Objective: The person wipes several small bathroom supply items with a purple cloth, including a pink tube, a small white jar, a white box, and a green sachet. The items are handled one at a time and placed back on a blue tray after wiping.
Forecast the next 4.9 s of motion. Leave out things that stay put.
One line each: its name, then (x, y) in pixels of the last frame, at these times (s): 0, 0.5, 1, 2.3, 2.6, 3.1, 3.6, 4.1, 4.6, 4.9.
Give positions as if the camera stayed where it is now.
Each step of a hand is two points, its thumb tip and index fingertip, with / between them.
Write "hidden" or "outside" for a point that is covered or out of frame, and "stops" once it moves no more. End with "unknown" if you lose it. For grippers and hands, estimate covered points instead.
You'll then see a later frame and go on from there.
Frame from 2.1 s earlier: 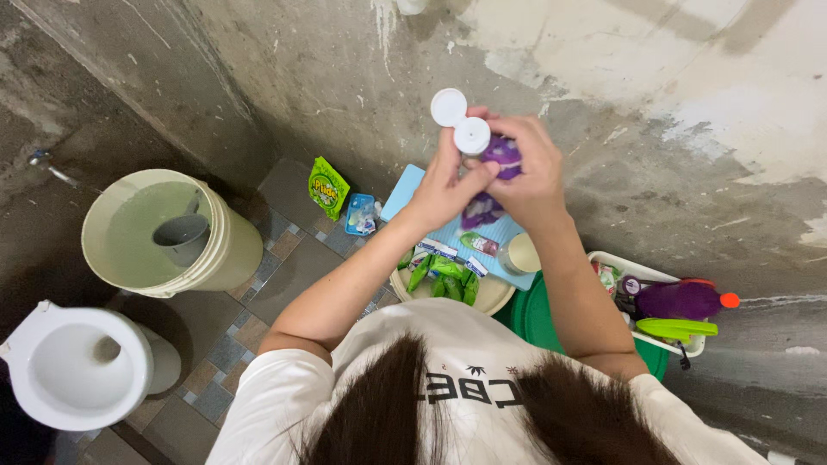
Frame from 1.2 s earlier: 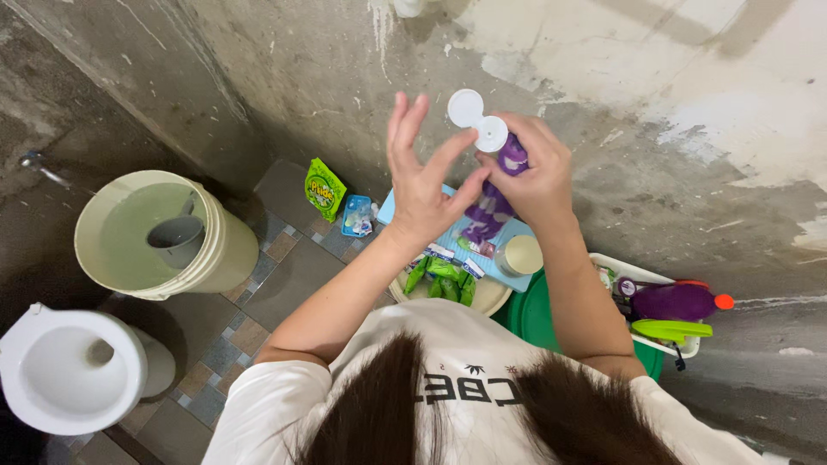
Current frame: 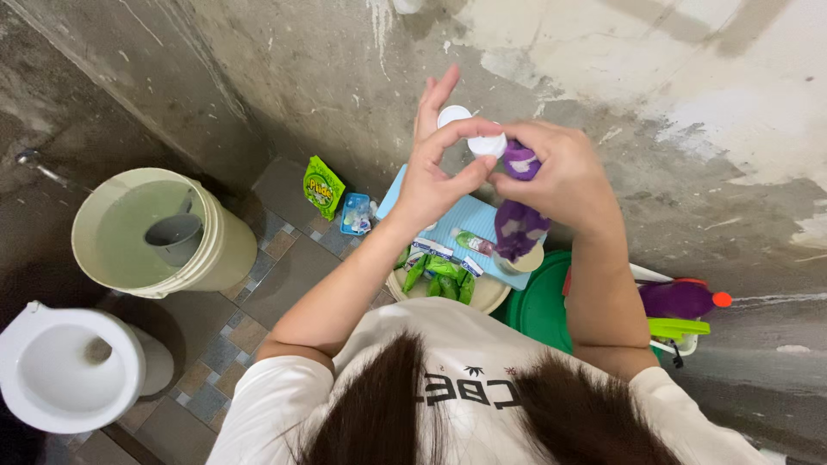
clear bottle of green liquid with white flip cap: (487, 155) (490, 171) (494, 170) (489, 194) (488, 192) (489, 189) (491, 171) (480, 170) stops
purple cloth with white spots: (518, 214) (515, 222) (514, 224) (515, 230) (511, 229) (511, 228) (502, 219) (493, 221) stops
left hand: (489, 165)/(493, 135) (484, 179)/(492, 142) (489, 179)/(491, 134) (478, 193)/(482, 152) (476, 187)/(488, 159) (477, 183)/(472, 161) (473, 175)/(486, 150) (475, 194)/(498, 158) (467, 174)/(478, 141) (467, 181)/(484, 156)
right hand: (494, 178)/(494, 135) (491, 195)/(492, 153) (493, 194)/(495, 151) (498, 217)/(487, 185) (495, 214)/(489, 183) (492, 211)/(487, 172) (482, 190)/(493, 148) (476, 185)/(490, 148) (474, 192)/(485, 150) (478, 194)/(486, 154)

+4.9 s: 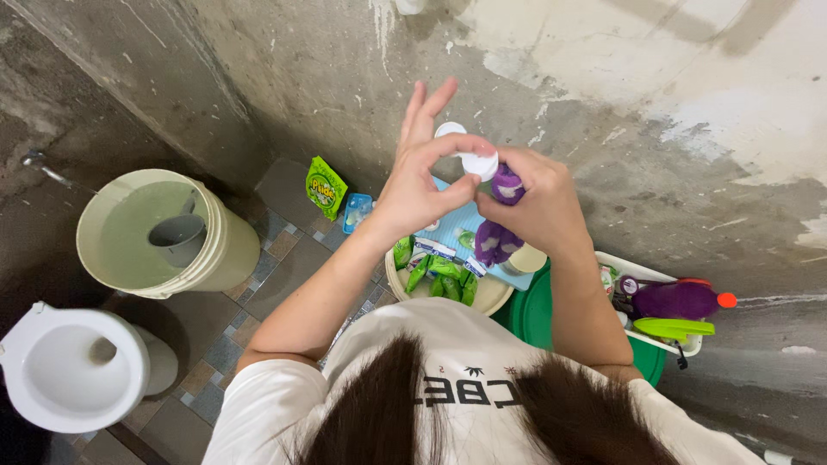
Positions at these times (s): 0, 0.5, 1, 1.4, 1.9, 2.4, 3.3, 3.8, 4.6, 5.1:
clear bottle of green liquid with white flip cap: (481, 174) (493, 159) (506, 101) (505, 99) (469, 147) (476, 151) (484, 147) (479, 147) (498, 120) (487, 140)
purple cloth with white spots: (496, 227) (500, 216) (507, 172) (497, 176) (483, 205) (487, 210) (482, 211) (480, 214) (493, 188) (482, 207)
left hand: (469, 182)/(486, 157) (445, 185)/(448, 137) (476, 190)/(493, 165) (460, 178)/(446, 169) (496, 162)/(485, 92) (494, 172)/(455, 97) (493, 166)/(486, 145) (483, 158)/(488, 116) (469, 202)/(464, 181) (503, 157)/(490, 109)
right hand: (479, 195)/(488, 156) (488, 178)/(503, 141) (506, 110)/(517, 82) (497, 116)/(509, 84) (470, 167)/(478, 118) (471, 166)/(497, 127) (475, 167)/(503, 133) (472, 168)/(501, 134) (488, 136)/(521, 100) (479, 152)/(512, 119)

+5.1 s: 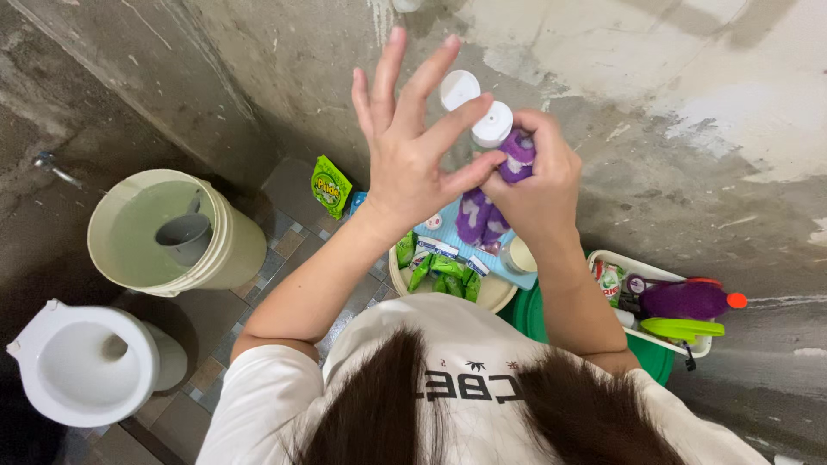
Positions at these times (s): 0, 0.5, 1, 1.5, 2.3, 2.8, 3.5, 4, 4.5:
clear bottle of green liquid with white flip cap: (486, 139) (482, 144) (498, 136) (499, 148) (486, 146) (483, 149) (475, 149) (480, 149) (477, 157)
purple cloth with white spots: (481, 205) (482, 210) (496, 197) (491, 205) (481, 215) (484, 220) (477, 219) (480, 218) (487, 230)
left hand: (501, 155)/(488, 107) (492, 160)/(496, 137) (482, 224)/(460, 182) (475, 215)/(443, 154) (492, 163)/(485, 148) (495, 158)/(491, 77) (478, 167)/(471, 159) (486, 161)/(448, 119) (490, 166)/(467, 93)
right hand: (478, 151)/(510, 118) (478, 167)/(503, 131) (489, 151)/(522, 113) (486, 159)/(526, 123) (479, 166)/(505, 135) (477, 161)/(508, 130) (475, 163)/(501, 132) (475, 161)/(502, 130) (474, 189)/(490, 160)

